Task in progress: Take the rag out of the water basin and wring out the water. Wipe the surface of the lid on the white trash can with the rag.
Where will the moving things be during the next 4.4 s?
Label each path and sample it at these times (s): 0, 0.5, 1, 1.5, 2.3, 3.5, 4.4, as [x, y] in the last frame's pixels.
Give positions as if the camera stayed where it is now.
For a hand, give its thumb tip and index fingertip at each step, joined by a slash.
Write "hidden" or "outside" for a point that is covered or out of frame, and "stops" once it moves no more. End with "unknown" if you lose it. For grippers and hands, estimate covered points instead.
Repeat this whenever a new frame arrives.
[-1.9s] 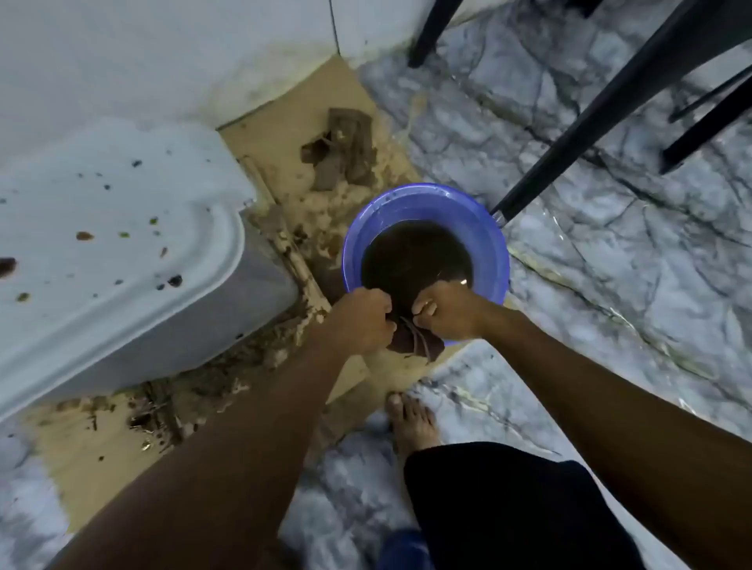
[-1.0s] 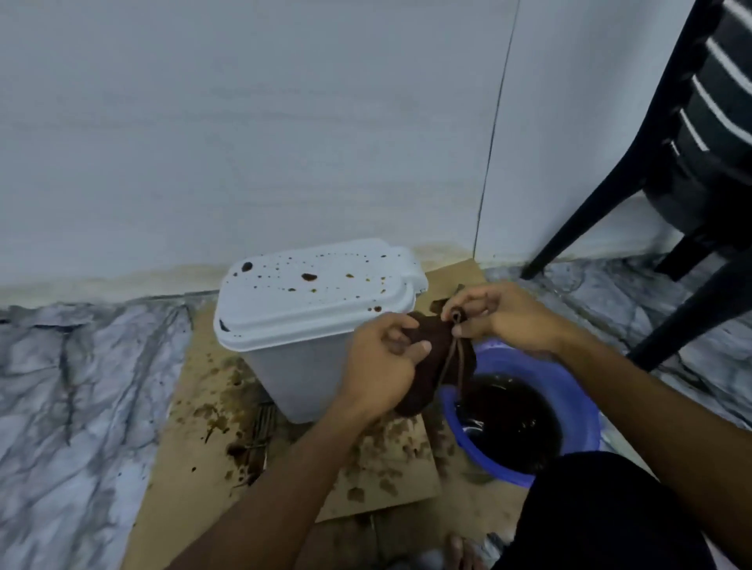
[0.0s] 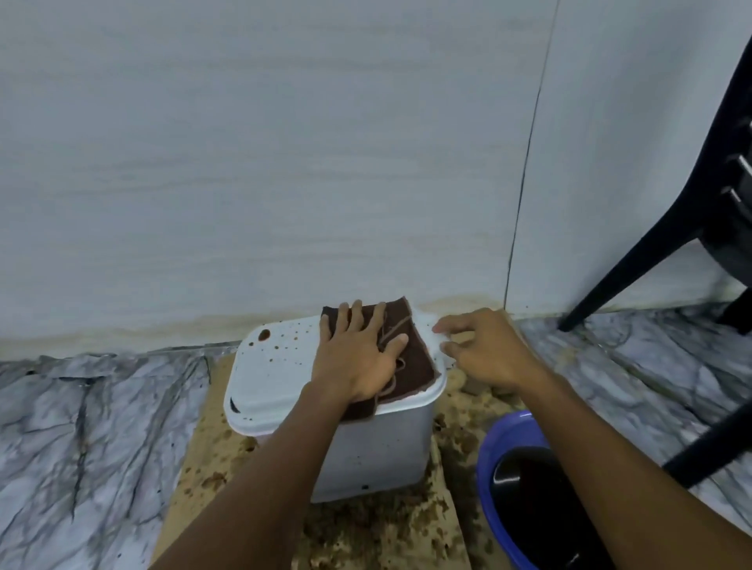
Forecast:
brown rag: [382, 350] [354, 362] [351, 369] [371, 373] [350, 362] [302, 365] [300, 384]
left hand: [401, 330]/[381, 297] [358, 335]/[345, 305] [359, 349]/[350, 316] [380, 376]/[376, 334] [359, 340]/[347, 309] [314, 334]/[302, 306] [320, 390]/[310, 341]
right hand: [443, 343]/[433, 328] [436, 346]/[433, 328] [436, 357]/[433, 332] [437, 352]/[436, 334] [411, 341]/[414, 317] [366, 355]/[360, 322] [389, 340]/[375, 321]

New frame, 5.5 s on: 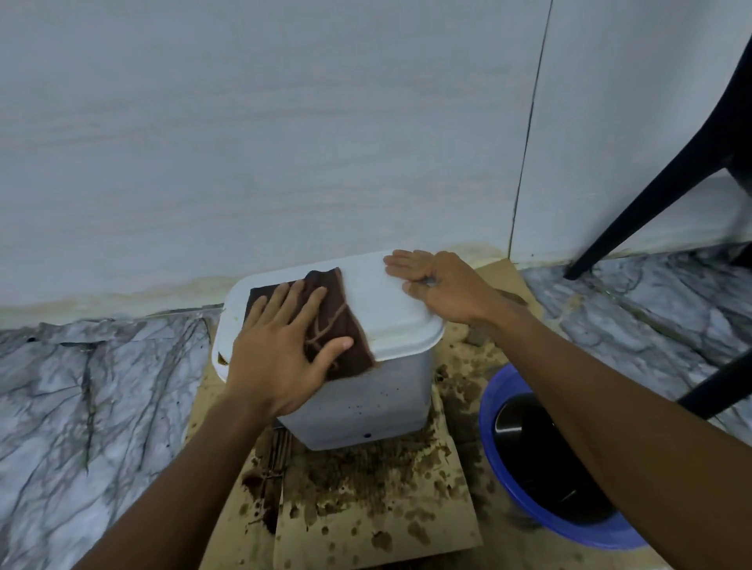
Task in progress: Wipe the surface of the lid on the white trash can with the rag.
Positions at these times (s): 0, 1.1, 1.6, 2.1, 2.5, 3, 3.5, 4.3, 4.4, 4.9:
brown rag: [315, 327] [339, 319] [329, 308] [362, 309] [285, 332] [295, 323] [355, 310] [319, 323] [311, 323] [362, 314]
left hand: [344, 334]/[318, 288] [361, 311]/[342, 269] [344, 285]/[329, 254] [383, 288]/[367, 256] [308, 322]/[286, 285] [307, 287]/[285, 251] [376, 294]/[359, 261] [335, 330]/[326, 283] [332, 338]/[317, 284] [389, 331]/[365, 277]
right hand: [408, 284]/[388, 266] [407, 284]/[387, 266] [406, 284]/[384, 265] [409, 284]/[390, 262] [406, 285]/[387, 267] [407, 285]/[388, 267] [408, 287]/[386, 268] [406, 288]/[386, 267] [407, 287]/[387, 270] [432, 281]/[427, 268]

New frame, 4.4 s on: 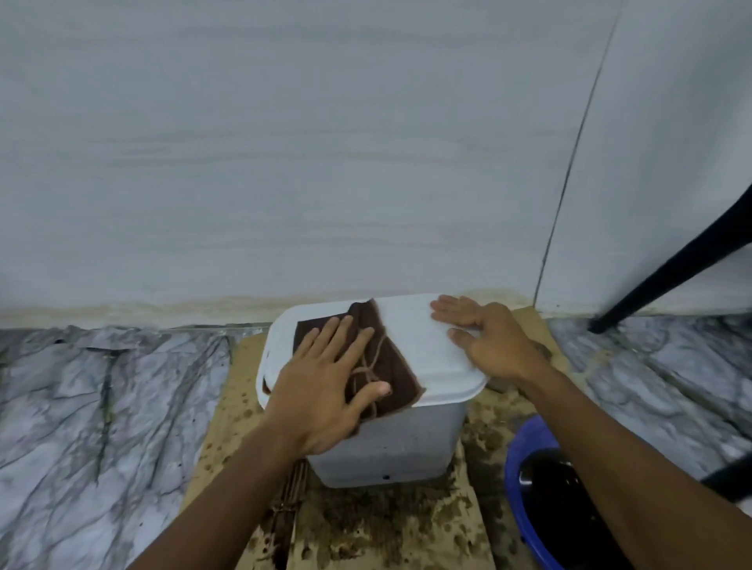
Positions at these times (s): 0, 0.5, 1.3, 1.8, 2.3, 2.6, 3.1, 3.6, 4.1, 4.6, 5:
brown rag: [362, 360] [412, 355] [445, 324] [436, 350] [425, 353] [389, 347] [323, 356] [323, 360] [359, 347] [326, 334] [337, 349]
left hand: [383, 377]/[368, 321] [440, 376]/[415, 319] [491, 347]/[456, 298] [482, 365]/[433, 317] [455, 374]/[439, 322] [420, 324]/[405, 289] [335, 327]/[317, 296] [338, 333]/[328, 301] [386, 320]/[370, 288] [343, 299]/[321, 316] [359, 318]/[337, 299]
right hand: [452, 331]/[434, 313] [478, 328]/[472, 315] [483, 330]/[473, 314] [480, 330]/[474, 315] [480, 327]/[472, 312] [466, 335]/[451, 324] [436, 322]/[438, 327] [449, 335]/[445, 332] [438, 331]/[437, 317] [398, 398]/[402, 329] [379, 394]/[394, 315]

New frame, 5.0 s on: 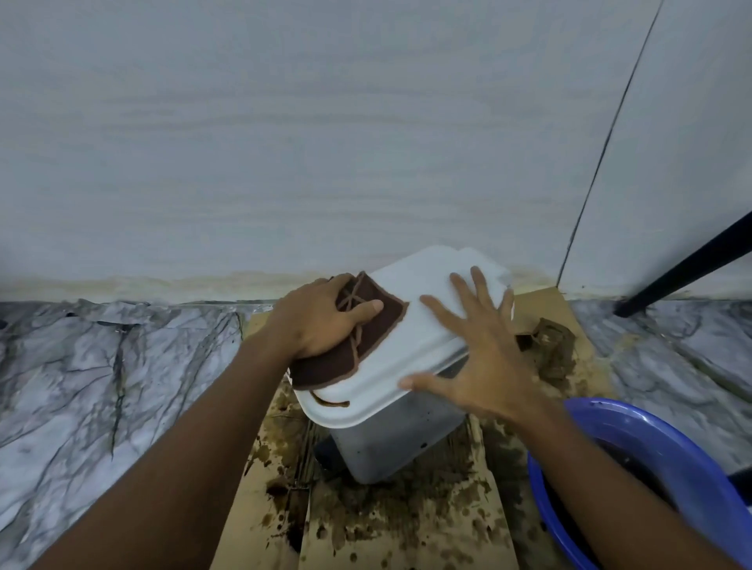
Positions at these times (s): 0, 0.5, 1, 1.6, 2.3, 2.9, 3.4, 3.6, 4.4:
brown rag: [355, 329] [367, 349] [371, 354] [380, 360] [405, 376] [392, 380] [412, 377] [394, 384] [389, 386]
left hand: [380, 296]/[354, 275] [393, 317]/[357, 272] [385, 313]/[339, 296] [386, 318]/[340, 299] [429, 401]/[422, 335] [412, 402]/[408, 339] [441, 400]/[427, 335] [413, 398]/[393, 330] [406, 411]/[405, 348]
right hand: [404, 380]/[418, 293] [419, 383]/[411, 288] [435, 367]/[411, 283] [411, 359]/[407, 278] [451, 438]/[438, 316] [447, 437]/[435, 318] [446, 439]/[434, 320] [443, 437]/[435, 319] [449, 439]/[439, 316]

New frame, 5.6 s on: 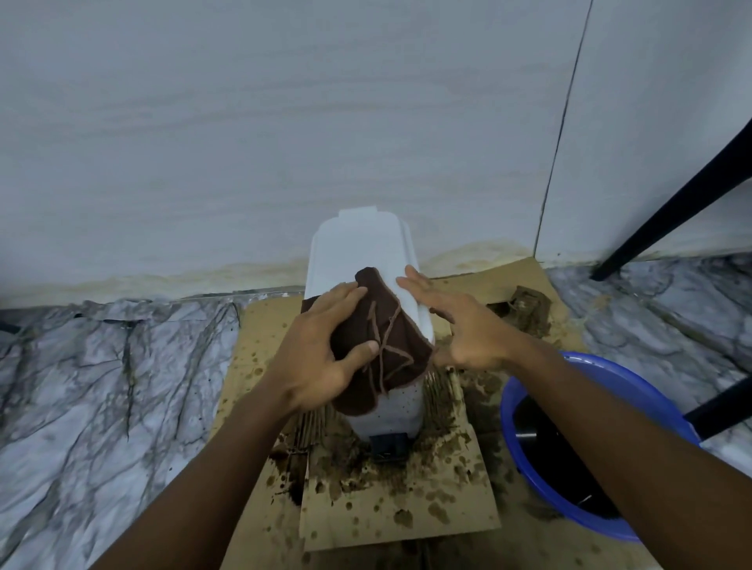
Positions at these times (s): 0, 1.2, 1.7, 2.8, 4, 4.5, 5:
brown rag: [374, 343] [379, 283] [376, 331] [382, 324] [380, 326] [376, 322] [338, 340]
left hand: [374, 340]/[361, 283] [404, 298]/[403, 259] [393, 347]/[390, 312] [422, 326]/[407, 308] [420, 322]/[404, 302] [423, 318]/[402, 298] [357, 352]/[349, 313]
right hand: [416, 365]/[397, 282] [431, 275]/[409, 256] [401, 290]/[387, 271] [403, 285]/[389, 276] [411, 288]/[390, 278] [417, 290]/[392, 280] [394, 299]/[381, 278]

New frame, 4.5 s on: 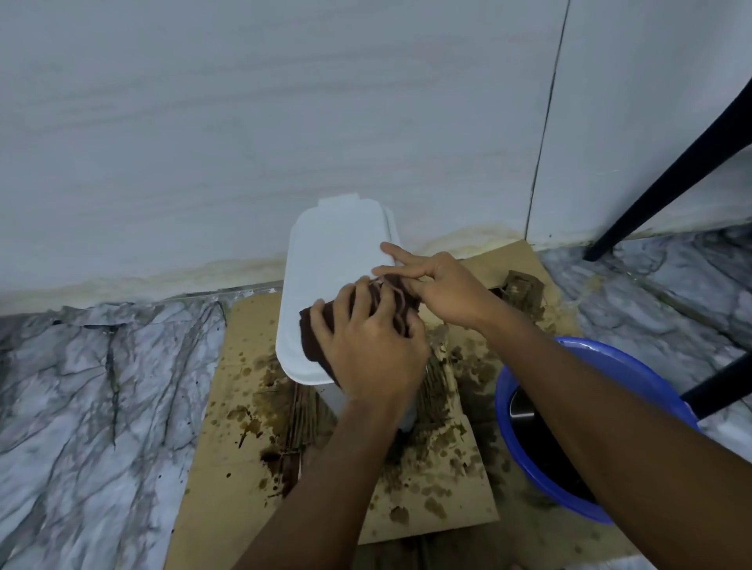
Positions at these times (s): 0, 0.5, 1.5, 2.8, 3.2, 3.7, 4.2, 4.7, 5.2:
brown rag: [358, 320] [317, 341] [335, 258] [339, 328] [335, 313] [339, 209] [300, 228] [317, 234] [311, 231]
white pedal trash can: [350, 322] [350, 322] [350, 322] [350, 322] [350, 322] [346, 306] [357, 321] [341, 326] [346, 318]
left hand: [407, 313]/[386, 292] [337, 354]/[327, 312] [340, 256]/[337, 229] [358, 333]/[364, 296] [336, 306]/[342, 272] [332, 205]/[337, 204] [292, 220]/[291, 214] [327, 229]/[332, 210] [314, 213]/[315, 236]
right hand: [401, 282]/[374, 273] [377, 293]/[362, 271] [381, 289]/[392, 244] [387, 291]/[393, 254] [380, 281]/[383, 243] [300, 381]/[331, 301] [381, 370]/[364, 298] [329, 410]/[325, 303] [381, 352]/[351, 290]

